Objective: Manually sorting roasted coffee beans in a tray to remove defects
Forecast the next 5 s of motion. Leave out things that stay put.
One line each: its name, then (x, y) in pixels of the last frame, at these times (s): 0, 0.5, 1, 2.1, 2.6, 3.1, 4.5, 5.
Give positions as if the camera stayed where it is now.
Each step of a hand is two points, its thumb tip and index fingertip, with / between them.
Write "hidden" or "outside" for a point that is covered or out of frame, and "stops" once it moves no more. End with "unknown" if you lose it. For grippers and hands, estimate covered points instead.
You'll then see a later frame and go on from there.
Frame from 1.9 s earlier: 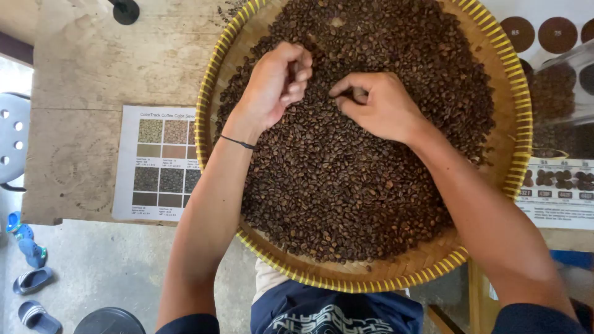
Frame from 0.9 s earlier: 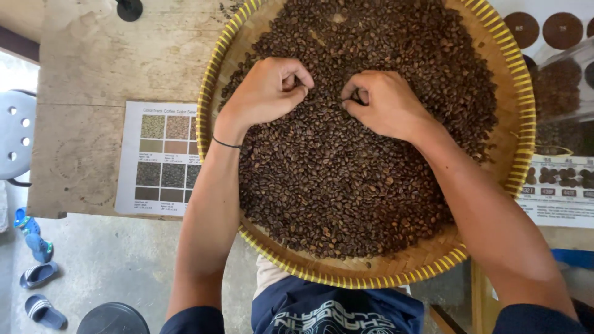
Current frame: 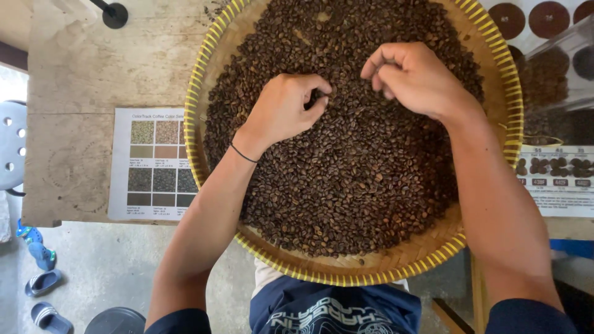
left hand: (322, 99)/(330, 95) (327, 95)/(332, 98) (303, 62)/(300, 72) (325, 69)/(328, 87) (326, 85)/(331, 92) (323, 102)/(334, 102) (315, 105)/(323, 103) (301, 107)/(317, 111)
right hand: (389, 73)/(367, 83) (387, 58)/(373, 69) (372, 77)/(373, 74) (371, 54)/(373, 56) (401, 38)/(392, 53) (376, 59)/(379, 66) (363, 75)/(349, 84) (325, 117)/(322, 110)

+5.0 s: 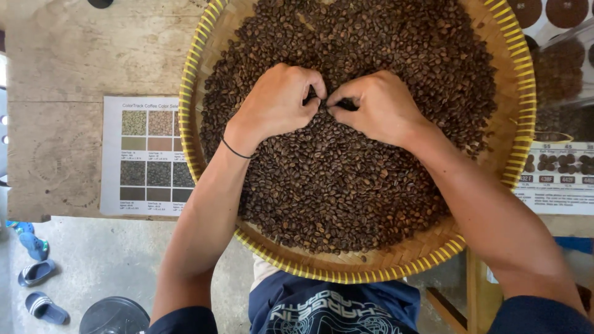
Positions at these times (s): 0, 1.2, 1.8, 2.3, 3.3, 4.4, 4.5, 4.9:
left hand: (306, 99)/(323, 103) (284, 36)/(280, 63) (256, 28)/(251, 53) (298, 48)/(304, 101) (268, 30)/(285, 65) (257, 29)/(277, 29) (261, 29)/(274, 28) (293, 46)/(297, 49)
right hand: (331, 110)/(327, 102) (343, 74)/(328, 76) (304, 119)/(300, 116) (303, 92)/(290, 84) (300, 92)/(297, 87) (345, 76)/(338, 43) (332, 105)/(314, 70) (342, 131)/(329, 125)

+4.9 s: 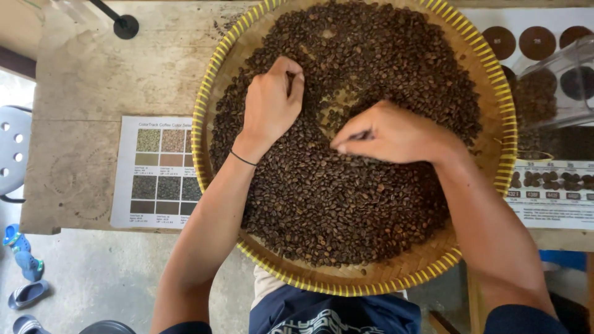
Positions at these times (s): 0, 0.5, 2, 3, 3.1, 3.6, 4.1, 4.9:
handful of defective coffee beans: hidden hidden (294, 73) hidden hidden hidden (313, 94) hidden
left hand: (297, 76)/(300, 78) (316, 76)/(322, 70) (298, 51)/(304, 54) (327, 67)/(329, 61) (327, 67)/(329, 62) (324, 53)/(317, 74) (322, 79)/(330, 76) (307, 91)/(320, 95)
right hand: (342, 150)/(329, 144) (369, 54)/(364, 38) (345, 67)/(337, 64) (365, 81)/(358, 81) (368, 81)/(360, 82) (365, 125)/(359, 124) (347, 151)/(338, 145) (334, 129)/(325, 132)

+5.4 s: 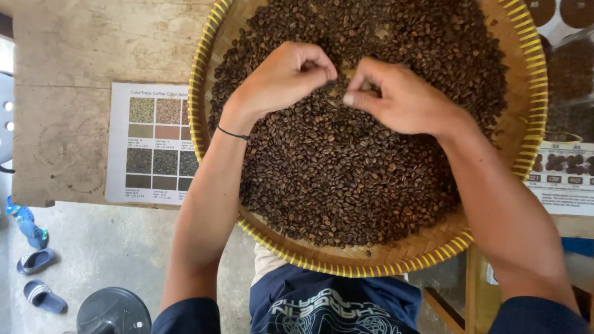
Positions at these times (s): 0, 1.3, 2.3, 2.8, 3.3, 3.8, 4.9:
left hand: (326, 75)/(338, 82) (312, 50)/(298, 56) (317, 42)/(312, 64) (315, 33)/(296, 65) (317, 35)/(309, 65) (318, 37)/(310, 68) (304, 148)/(309, 140)
right hand: (348, 101)/(352, 101) (332, 111)/(328, 112) (331, 136)/(326, 135) (325, 142)/(321, 137) (353, 90)/(348, 98) (344, 121)/(341, 116) (343, 78)/(351, 104)

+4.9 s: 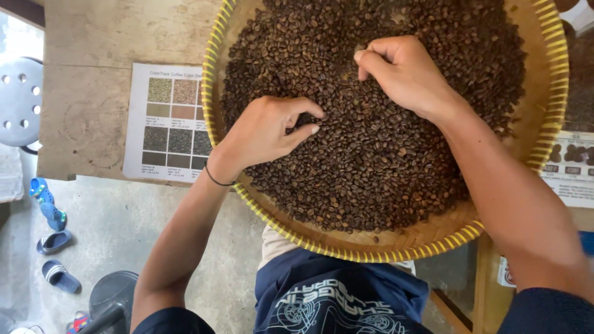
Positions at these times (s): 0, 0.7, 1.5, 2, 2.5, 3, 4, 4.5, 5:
handful of defective coffee beans: hidden (328, 82) (411, 82) (387, 123) (471, 96) outside stops
left hand: (316, 127)/(321, 119) (331, 69)/(336, 61) (438, 36)/(489, 17) outside (434, 95)/(429, 66) (401, 123)/(401, 91) (347, 109)/(336, 65) (333, 107)/(337, 67) (365, 73)/(371, 58)
right hand: (357, 56)/(364, 83) outside/(373, 27) (488, 26)/(466, 8) (448, 96)/(426, 81) outside outside (366, 137)/(363, 92) (389, 155)/(376, 135) (390, 72)/(391, 60)

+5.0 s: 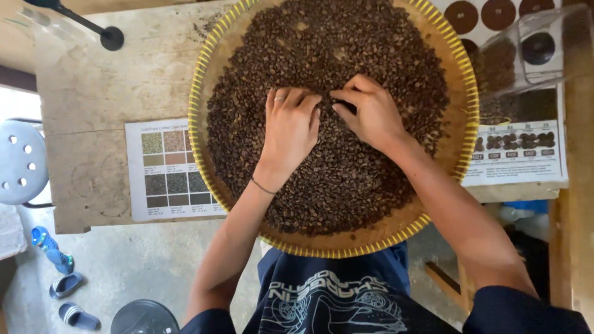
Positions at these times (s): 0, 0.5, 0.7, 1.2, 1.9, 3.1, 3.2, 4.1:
few defective coffee beans: hidden hidden hidden hidden hidden (319, 122) (319, 122) (336, 133)
left hand: (316, 110)/(319, 98) (330, 117)/(334, 111) (337, 119)/(338, 116) (285, 92)/(294, 101) (295, 90)/(302, 95) (305, 96)/(336, 98) (307, 96)/(322, 104) (335, 106)/(357, 114)
right hand: (336, 106)/(335, 96) (367, 98)/(363, 94) (370, 100)/(363, 100) (345, 121)/(339, 123) (337, 124)/(329, 119) (356, 99)/(339, 96) (366, 100)/(354, 97) (356, 131)/(353, 125)

